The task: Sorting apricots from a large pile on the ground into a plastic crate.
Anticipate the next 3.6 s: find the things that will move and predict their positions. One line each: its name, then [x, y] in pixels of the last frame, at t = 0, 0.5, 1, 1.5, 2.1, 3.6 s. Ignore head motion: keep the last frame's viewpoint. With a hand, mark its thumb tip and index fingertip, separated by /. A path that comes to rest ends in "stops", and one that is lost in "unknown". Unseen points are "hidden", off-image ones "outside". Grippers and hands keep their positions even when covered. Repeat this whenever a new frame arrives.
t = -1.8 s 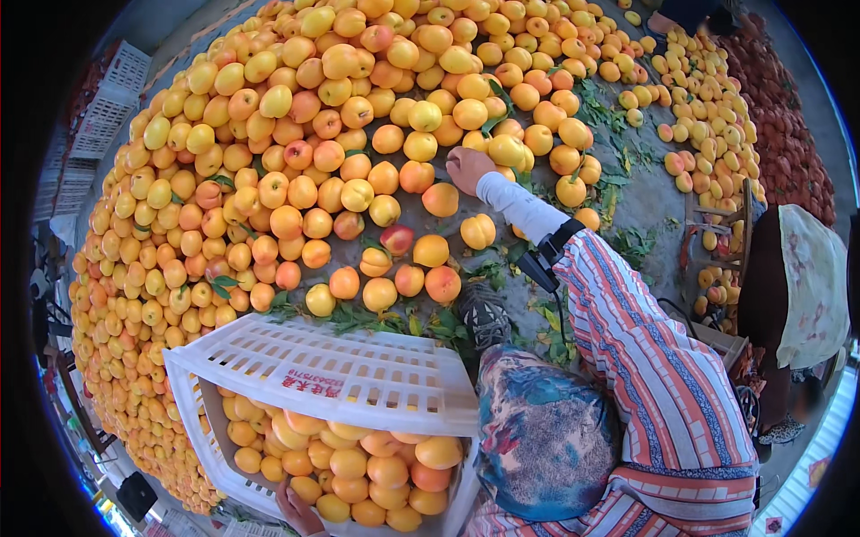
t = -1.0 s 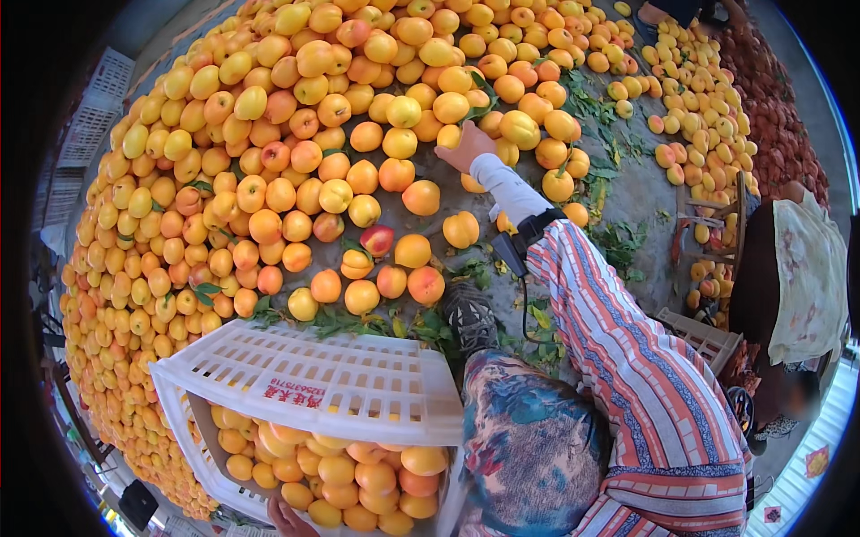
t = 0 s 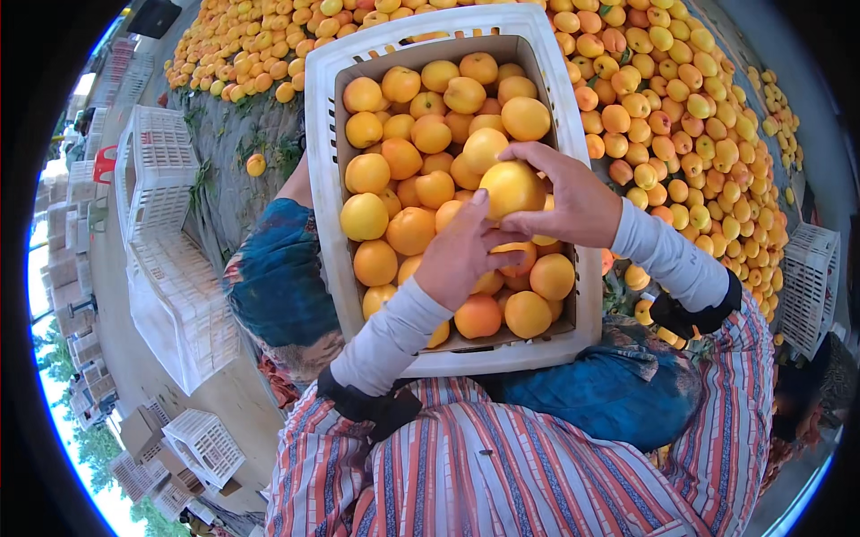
yellow apricot: [511, 191] [409, 185] [409, 184] hidden hidden [409, 188]
orange apricot: hidden hidden hidden [673, 279] [668, 270] [524, 201]
left hand: [472, 197]/[502, 194] [310, 212]/[322, 194] [401, 182]/[404, 161] [451, 187]/[454, 169] [433, 188]/[436, 172] [535, 232]/[502, 167]
right hand: [512, 219]/[506, 154] [414, 202]/[410, 161] [606, 106]/[600, 93] [603, 314]/[609, 308] [654, 278]/[671, 264] [530, 201]/[516, 167]

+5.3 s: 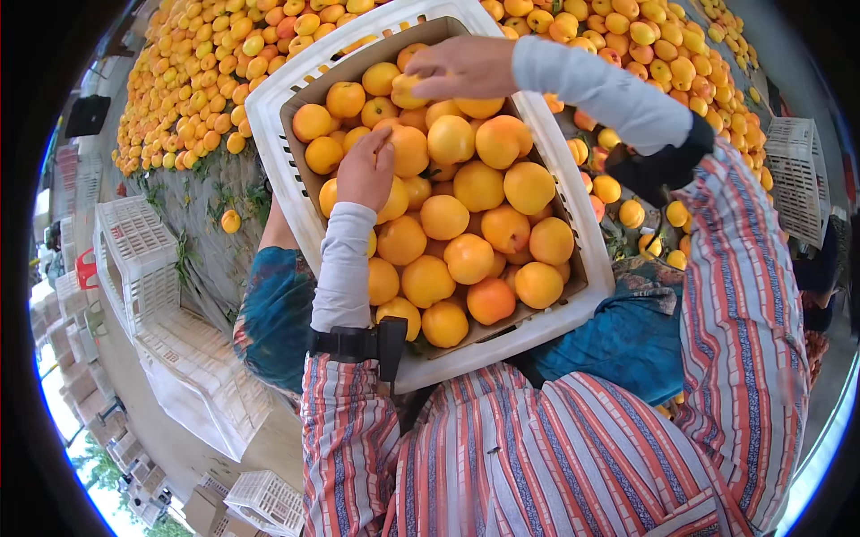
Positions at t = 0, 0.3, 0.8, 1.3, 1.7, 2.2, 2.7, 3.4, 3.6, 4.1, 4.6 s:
yellow-orange apricot: [709, 240] [709, 240] [709, 240] [709, 240] [714, 227] [720, 209] [688, 144] [370, 99] [333, 135] [320, 162] [318, 164]
left hand: [390, 145]/[387, 130] [386, 144]/[376, 130] [363, 139]/[347, 126] [336, 138]/[323, 131] [325, 147]/[312, 143] [335, 143]/[323, 138] [374, 167]/[360, 150] [431, 185]/[388, 152] [436, 185]/[390, 152] [434, 184]/[391, 152] [425, 184]/[388, 150]
right hand: [419, 90]/[413, 72] [646, 136]/[637, 127] [645, 253]/[646, 250] [677, 215]/[692, 211] [699, 213]/[706, 227] [723, 215]/[724, 207] [714, 131]/[673, 119] [384, 116]/[359, 79] [344, 149]/[322, 115] [323, 168]/[328, 136] [317, 172]/[331, 139]

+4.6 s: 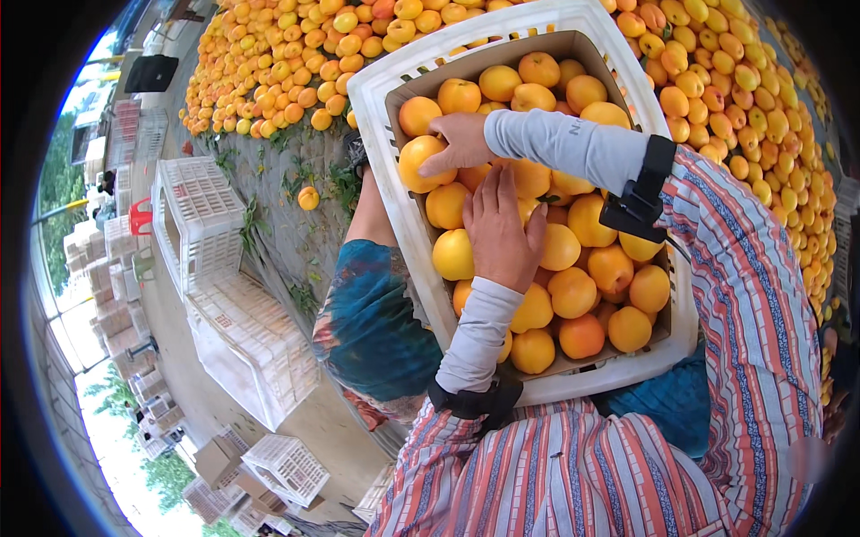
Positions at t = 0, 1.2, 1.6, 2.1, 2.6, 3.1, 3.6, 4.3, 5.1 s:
yellow-orange apricot: [425, 164] [430, 160] [434, 160] [465, 141] hidden hidden hidden hidden hidden
yellow apricot: [712, 159] [712, 159] [712, 159] [712, 159] [712, 159] [712, 159] [712, 159] [712, 159] [700, 137]
left hand: [541, 210]/[509, 167] [439, 173]/[409, 138] [438, 185]/[416, 139] [458, 132]/[451, 116] [436, 128]/[419, 111] [426, 126]/[401, 111] [415, 128]/[391, 113] [414, 130]/[391, 116] [425, 134]/[400, 117]
right hand: [423, 173]/[437, 137] [727, 124]/[708, 119] [691, 109]/[670, 96] [728, 135]/[708, 123] [693, 254]/[687, 250] [719, 251]/[719, 249] [736, 209]/[743, 213] [717, 179]/[729, 173] [695, 146]/[699, 135]

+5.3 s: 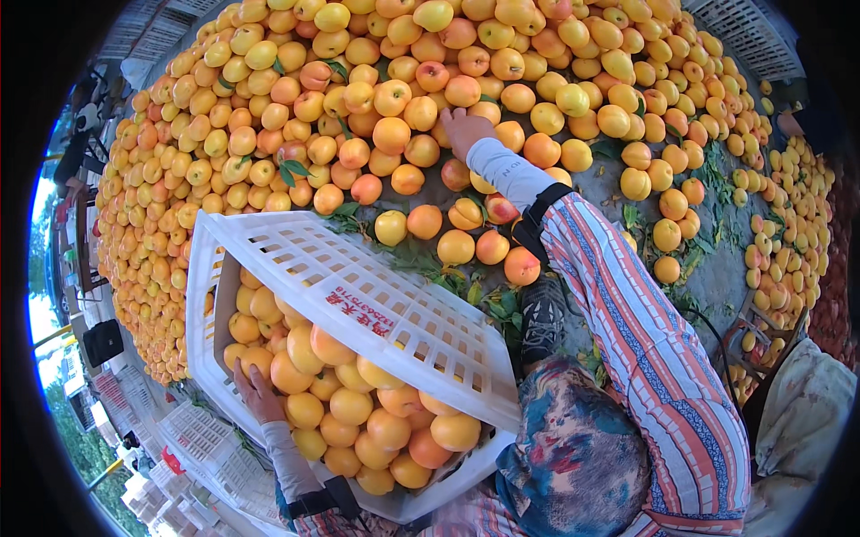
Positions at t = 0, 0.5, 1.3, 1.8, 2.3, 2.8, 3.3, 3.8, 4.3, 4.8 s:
yellow apricot: [447, 132] [462, 146] [192, 402] [256, 404] stops
yellow-orange apricot: [658, 175] [658, 175] [658, 175] [658, 175] [658, 175] [658, 175] [658, 200] [646, 169] [511, 164] [235, 318]
left hand: [249, 368]/[236, 359] [252, 368]/[234, 360] [291, 352]/[255, 360] [300, 355]/[269, 355] [309, 361]/[271, 358] [285, 365]/[259, 356] [275, 374]/[250, 362] [273, 379]/[250, 367] [302, 378]/[271, 367] [301, 359]/[274, 349]
right hand: [458, 144]/[451, 113] [483, 122]/[453, 140] [200, 391]/[197, 344] [267, 395]/[253, 363] [228, 323]/[240, 284] [652, 214]/[647, 221] [647, 198]/[660, 190] [652, 190]/[675, 163] [512, 166]/[457, 186] [219, 354]/[222, 312]

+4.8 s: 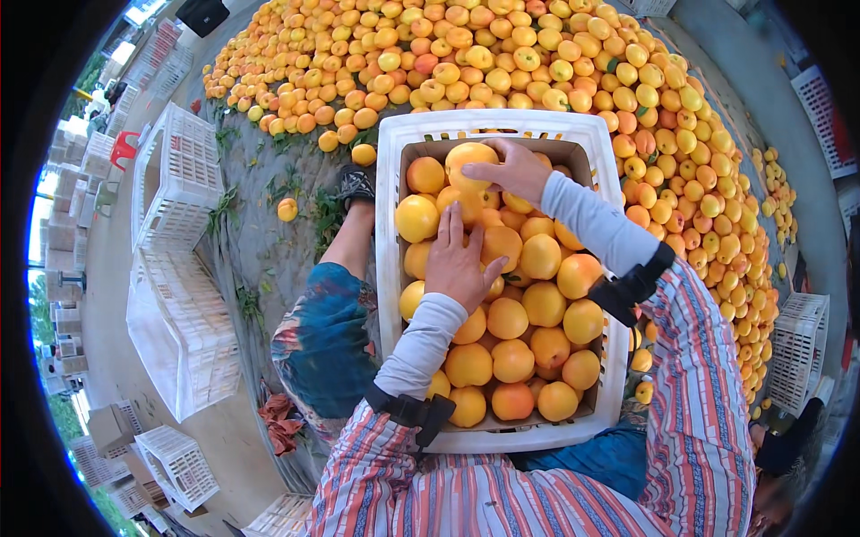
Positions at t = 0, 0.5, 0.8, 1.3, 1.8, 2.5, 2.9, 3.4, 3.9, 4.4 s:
yellow-orange apricot: [472, 165] [500, 172] [517, 208] [505, 207] stops
left hand: [503, 258]/[477, 223] [501, 261]/[476, 226] [498, 260]/[474, 227] [495, 260]/[472, 230] [489, 261]/[470, 232] [479, 245]/[461, 216] [442, 199]/[438, 183] [472, 190]/[462, 183] [489, 197]/[472, 179] [450, 176]/[443, 160]
right hand: [466, 170]/[477, 150] [499, 184]/[500, 151] [518, 221]/[517, 183] [507, 206]/[515, 179] [521, 189]/[504, 176] [652, 188]/[645, 170] [685, 342]/[682, 335] [646, 365]/[645, 360] [622, 378]/[623, 373] [597, 387]/[596, 382]

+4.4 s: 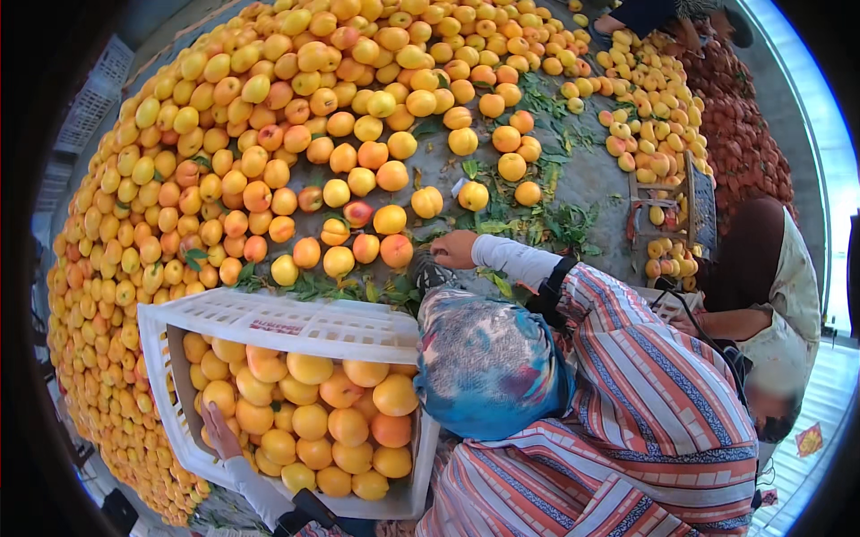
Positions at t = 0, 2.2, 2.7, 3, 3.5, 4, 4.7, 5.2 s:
yellow-orange apricot: hidden [170, 376] [209, 368] stops
left hand: [210, 407]/[203, 399] [230, 397]/[209, 395] [230, 395]/[208, 394] unknown
right hand: [439, 261]/[437, 255] [188, 362]/[166, 337] [223, 360]/[203, 334] [214, 368]/[205, 331] [231, 362]/[203, 347] [235, 362]/[203, 342] [212, 351]/[187, 339] [218, 341]/[191, 329]

